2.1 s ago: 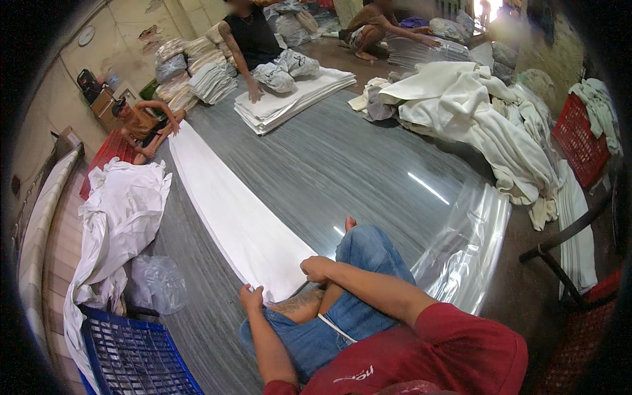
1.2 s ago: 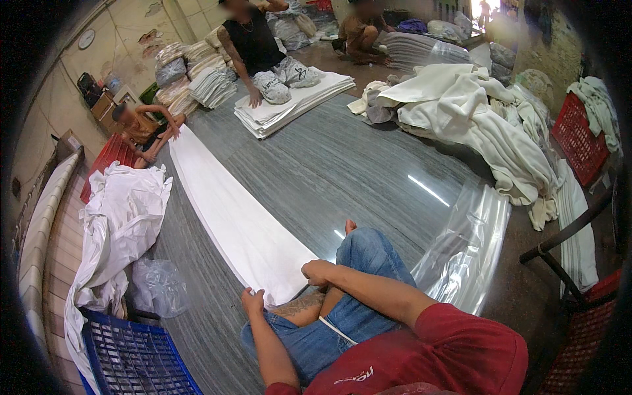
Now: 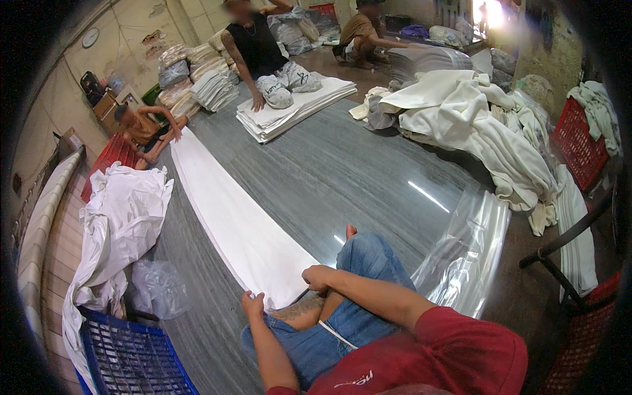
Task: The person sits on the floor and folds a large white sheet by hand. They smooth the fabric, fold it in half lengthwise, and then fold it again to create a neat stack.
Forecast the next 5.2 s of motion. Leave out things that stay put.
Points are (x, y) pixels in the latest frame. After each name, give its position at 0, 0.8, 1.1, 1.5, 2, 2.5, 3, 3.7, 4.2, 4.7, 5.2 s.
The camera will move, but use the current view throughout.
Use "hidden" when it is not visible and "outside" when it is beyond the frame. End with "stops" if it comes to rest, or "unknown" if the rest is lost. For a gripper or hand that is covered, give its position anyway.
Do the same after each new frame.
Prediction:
long folded white sheet: (231, 220) (231, 220) (231, 221) (229, 223) (234, 222) (238, 221) (236, 221) (235, 221) (235, 221) (234, 222) (203, 181)

